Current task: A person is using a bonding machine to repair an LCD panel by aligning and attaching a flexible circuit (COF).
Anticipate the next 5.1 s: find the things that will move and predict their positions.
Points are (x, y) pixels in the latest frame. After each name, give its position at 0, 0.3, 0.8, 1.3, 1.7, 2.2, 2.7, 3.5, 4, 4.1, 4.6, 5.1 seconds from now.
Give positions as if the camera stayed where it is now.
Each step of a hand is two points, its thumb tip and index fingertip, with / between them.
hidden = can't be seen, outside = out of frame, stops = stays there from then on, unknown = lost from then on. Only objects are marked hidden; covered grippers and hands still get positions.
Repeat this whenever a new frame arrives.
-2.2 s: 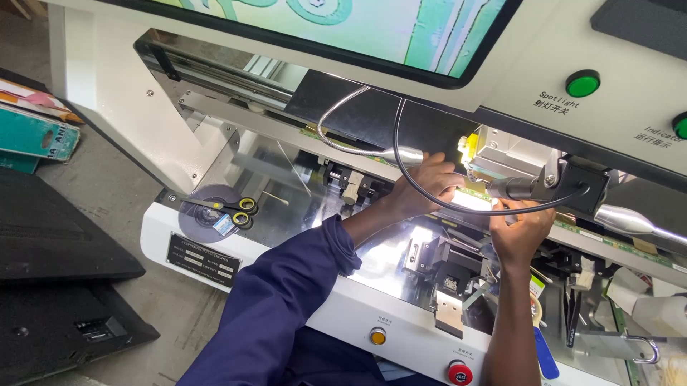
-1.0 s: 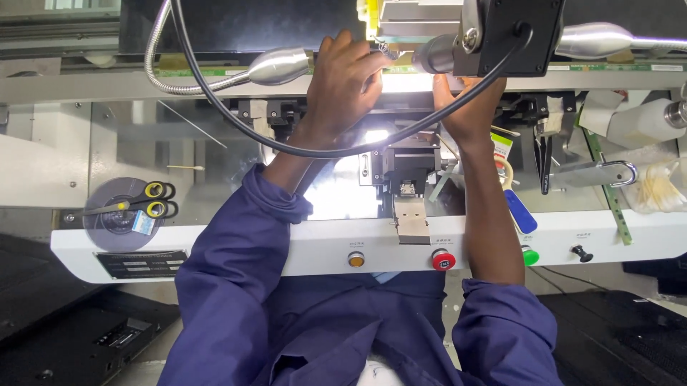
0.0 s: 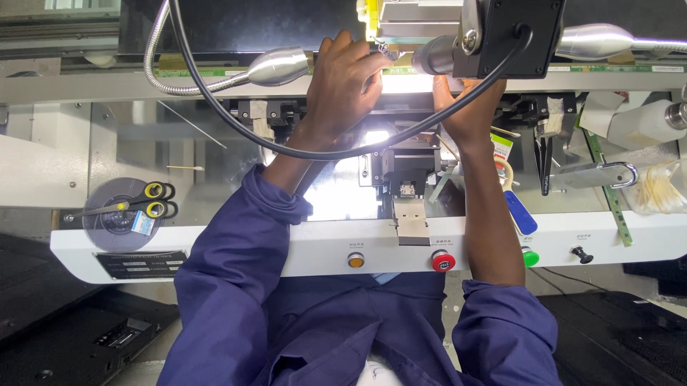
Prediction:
left hand: (368, 68)/(384, 67) (367, 69)/(385, 66) (367, 69)/(385, 65) (369, 70)/(384, 65) (369, 67)/(383, 62) (375, 67)/(386, 61) (358, 62)/(376, 69) (372, 72)/(393, 56) stops
right hand: (441, 79)/(461, 107) (439, 77)/(459, 106) (415, 81)/(407, 67) (416, 82)/(405, 66) (417, 84)/(405, 66) (417, 81)/(402, 66) (444, 92)/(432, 94) (448, 95)/(437, 95) (444, 94)/(431, 96) (444, 93)/(431, 95) (442, 93)/(430, 95) (446, 88)/(440, 93)

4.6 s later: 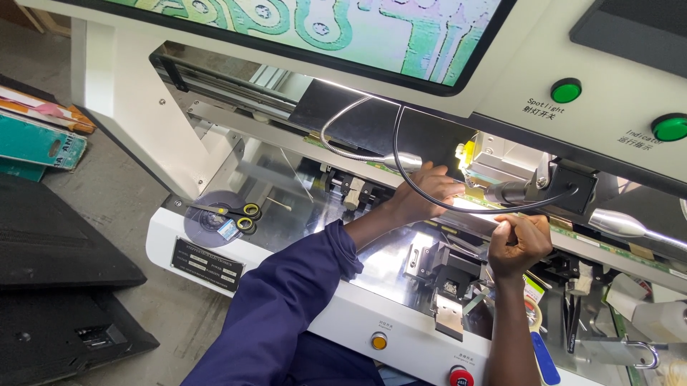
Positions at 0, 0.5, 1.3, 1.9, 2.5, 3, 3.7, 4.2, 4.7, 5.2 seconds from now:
left hand: (447, 192)/(467, 186) (450, 191)/(468, 186) (451, 194)/(458, 196) (452, 194)/(458, 196) (453, 195)/(462, 194) (452, 193)/(460, 195) (449, 191)/(458, 194) (448, 186)/(460, 191) (448, 193)/(453, 193) (447, 193)/(455, 192)
right hand: (503, 221)/(493, 220) (506, 219)/(500, 222) (483, 206)/(476, 216) (483, 208)/(476, 206) (493, 213)/(489, 215) (499, 211)/(491, 208) (505, 217)/(517, 220) (507, 220)/(507, 239) (508, 212)/(499, 210) (505, 217)/(504, 218)

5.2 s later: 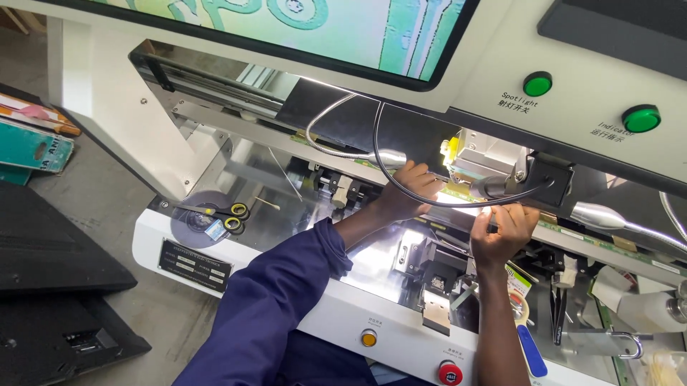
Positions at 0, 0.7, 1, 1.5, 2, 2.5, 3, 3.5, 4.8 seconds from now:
left hand: (431, 189)/(439, 187) (429, 187)/(434, 190) (430, 188)/(426, 194) (435, 191)/(439, 186) stops
right hand: (489, 211)/(488, 213) (489, 209)/(486, 212) (491, 210)/(488, 210) (489, 210)/(487, 209) (488, 212)/(486, 211) (489, 210)/(486, 210) (490, 210)/(487, 210) (488, 210)/(485, 209) (483, 208)/(495, 195)

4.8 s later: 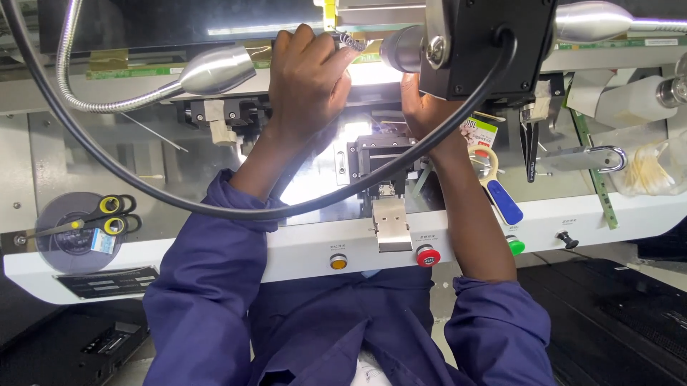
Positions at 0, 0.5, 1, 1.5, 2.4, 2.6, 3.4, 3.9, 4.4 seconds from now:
right hand: (411, 67)/(423, 37) (412, 71)/(413, 49) (411, 67)/(415, 41) (412, 67)/(403, 56) (410, 70)/(421, 101) (411, 70)/(421, 101) (409, 71)/(411, 89) (410, 70)/(407, 82) (394, 75)/(381, 53)

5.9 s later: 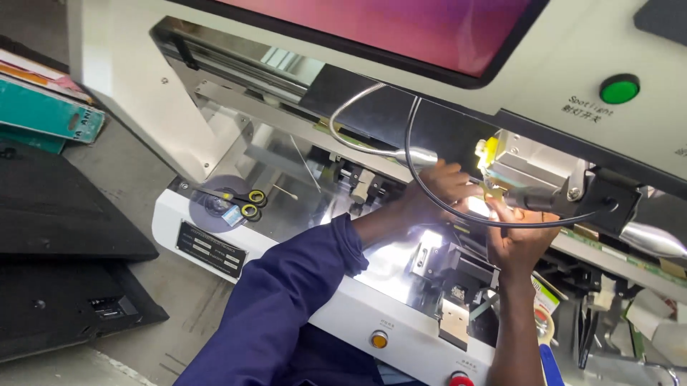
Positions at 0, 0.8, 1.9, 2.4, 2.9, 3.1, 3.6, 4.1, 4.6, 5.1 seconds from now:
small amber flexible circuit (COF): (491, 193) (502, 208) hidden hidden hidden hidden hidden hidden hidden hidden
black microscope camera with lens: (590, 203) (590, 203) (590, 203) (582, 195) (568, 189) (568, 188) (571, 186) (569, 188) (581, 191) (592, 195)
left hand: (466, 196)/(472, 196) (504, 226)/(484, 224) (491, 237)/(473, 230) (544, 224)/(537, 175) (528, 208)/(530, 183) (528, 208)/(532, 183) (529, 209)/(535, 184) (531, 210)/(534, 185) (539, 217)/(543, 192) (549, 223)/(552, 194)
right hand: (492, 214)/(486, 206) (498, 211)/(504, 229) (494, 215)/(494, 203) (494, 212)/(504, 231) (497, 212)/(505, 225) (498, 213)/(505, 224) (497, 211)/(504, 225) (497, 212)/(506, 225) (494, 208)/(504, 217) (486, 200)/(500, 206)

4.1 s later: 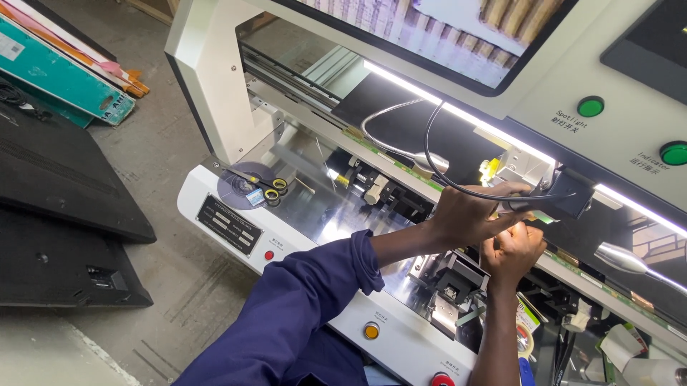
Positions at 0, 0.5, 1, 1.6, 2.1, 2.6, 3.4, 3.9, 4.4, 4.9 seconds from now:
black microscope camera with lens: (555, 196) (564, 201) (573, 206) (589, 231) stops
left hand: (523, 212)/(527, 192) (529, 221)/(534, 199) (537, 227)/(541, 202) (468, 205)/(481, 204) (470, 207)/(479, 207) (467, 210)/(468, 207) (469, 211)/(471, 210) (468, 210)/(475, 211) (465, 209)/(469, 212) (465, 209)/(464, 211)
right hand: (492, 232)/(498, 245) (489, 228)/(497, 239) (483, 220)/(495, 228) (495, 232)/(492, 218) (490, 237)/(490, 220) (495, 237)/(491, 219) (504, 236)/(500, 224) (501, 234)/(497, 223) (505, 241)/(509, 231) (493, 234)/(491, 223)

